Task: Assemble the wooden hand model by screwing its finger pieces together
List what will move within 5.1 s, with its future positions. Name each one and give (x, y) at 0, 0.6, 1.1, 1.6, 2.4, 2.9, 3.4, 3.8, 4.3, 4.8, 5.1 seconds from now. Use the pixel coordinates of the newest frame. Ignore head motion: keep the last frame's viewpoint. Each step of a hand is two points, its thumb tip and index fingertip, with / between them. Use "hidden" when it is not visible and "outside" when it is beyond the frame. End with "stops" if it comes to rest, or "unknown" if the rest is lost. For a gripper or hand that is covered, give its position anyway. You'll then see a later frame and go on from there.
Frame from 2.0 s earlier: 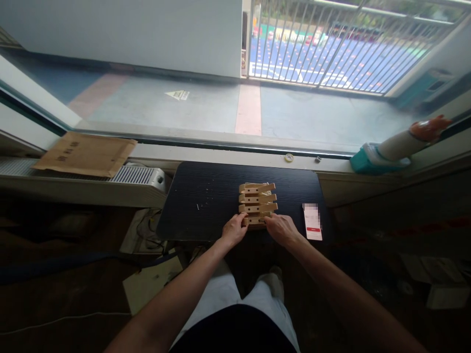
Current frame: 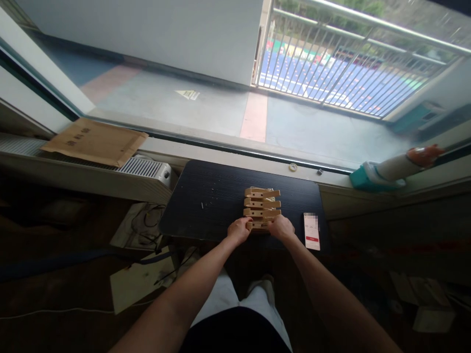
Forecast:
right hand: (271, 223)/(273, 225) (280, 234)/(274, 230) (273, 232)/(269, 234) (268, 232)/(265, 237) stops

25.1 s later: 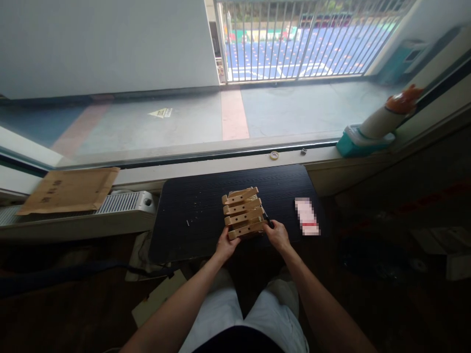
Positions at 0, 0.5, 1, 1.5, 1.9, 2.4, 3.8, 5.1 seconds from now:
black-handled screwdriver: (268, 221) (277, 232) (272, 228) (282, 241) (270, 237) (266, 246) (265, 241) (258, 232)
small metal screw: (188, 223) (188, 223) (188, 223) (189, 223) (214, 214) hidden hidden hidden
left hand: (239, 238)/(234, 225) (222, 208)/(225, 201) (183, 221)/(184, 219) (188, 226)/(187, 227) (212, 219)/(213, 220) (252, 224)/(254, 228) (251, 230)/(253, 235) (252, 229)/(253, 231)
right hand: (264, 224)/(264, 229) (273, 234)/(270, 236) (265, 230)/(265, 232) (273, 242)/(275, 244) (269, 244)/(268, 239) (267, 253)/(263, 244) (266, 246)/(263, 236) (262, 236)/(258, 237)

